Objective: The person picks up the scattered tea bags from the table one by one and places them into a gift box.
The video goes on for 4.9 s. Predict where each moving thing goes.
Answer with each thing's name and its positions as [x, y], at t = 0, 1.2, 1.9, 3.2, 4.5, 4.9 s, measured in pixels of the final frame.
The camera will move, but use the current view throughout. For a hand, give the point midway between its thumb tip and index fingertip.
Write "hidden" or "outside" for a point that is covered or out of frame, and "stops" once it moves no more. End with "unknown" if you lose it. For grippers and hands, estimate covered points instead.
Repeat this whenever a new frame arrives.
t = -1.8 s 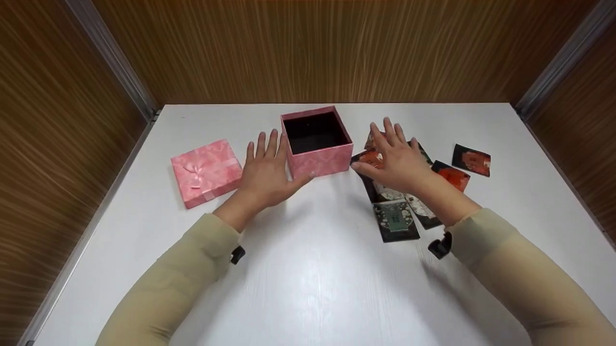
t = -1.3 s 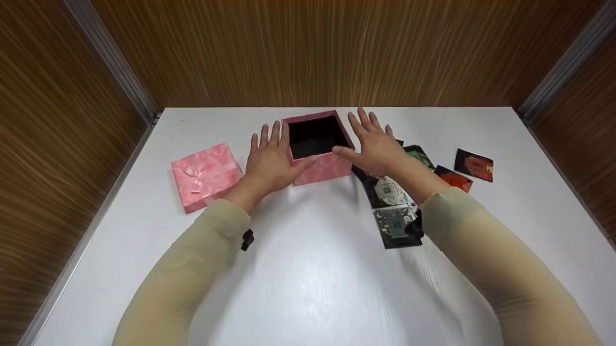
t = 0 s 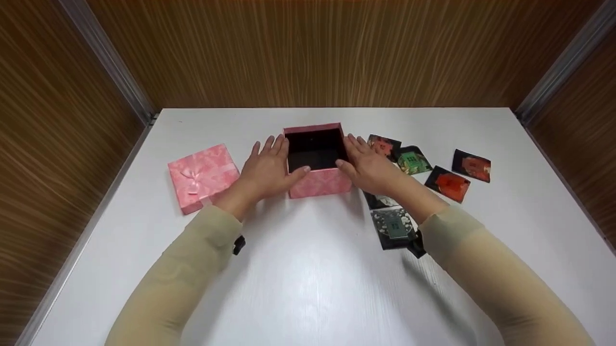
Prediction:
open pink gift box: [318, 161] [324, 189] [329, 204] [329, 210] stops
right hand: [346, 147] [356, 184] [362, 202] [366, 207] [469, 225] [468, 230]

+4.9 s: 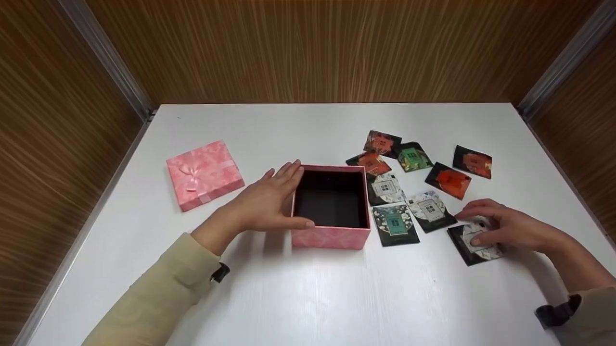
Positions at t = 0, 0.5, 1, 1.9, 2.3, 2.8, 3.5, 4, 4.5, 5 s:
white and black tea bag: [475, 242] [475, 242] [485, 240] [417, 187] [383, 179] [354, 182] [333, 187] [321, 191] [316, 194] [309, 196]
right hand: [468, 227] [471, 230] [483, 222] [432, 173] [396, 166] [369, 174] [349, 179] [334, 183] [328, 186] [319, 185]

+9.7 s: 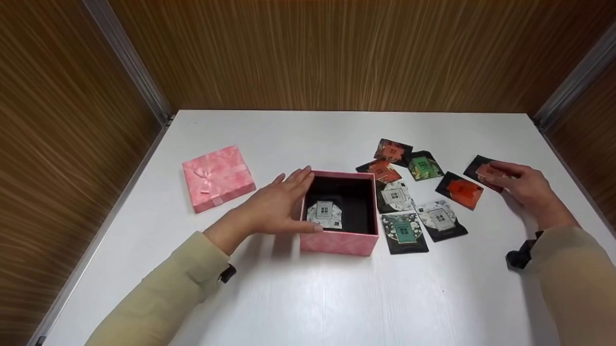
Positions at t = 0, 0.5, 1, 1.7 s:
red floral and black tea bag: [485, 173] [496, 172] [487, 152] [417, 156]
right hand: [492, 168] [509, 160] [499, 144] [433, 147]

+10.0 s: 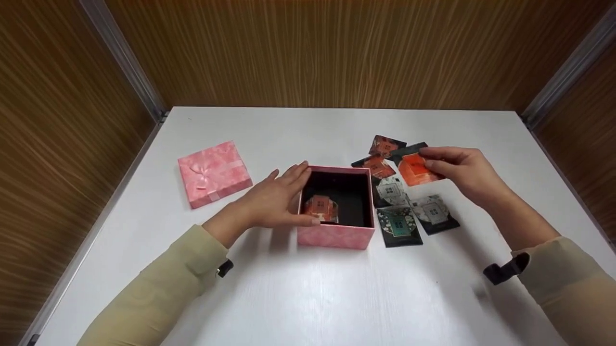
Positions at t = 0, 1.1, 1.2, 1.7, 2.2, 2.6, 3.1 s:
orange and black tea bag: [416, 164] [348, 177] [345, 179] [330, 185] [320, 191] [316, 198] [317, 200]
right hand: [427, 156] [364, 173] [361, 175] [344, 178] [332, 183] [326, 190] [332, 188]

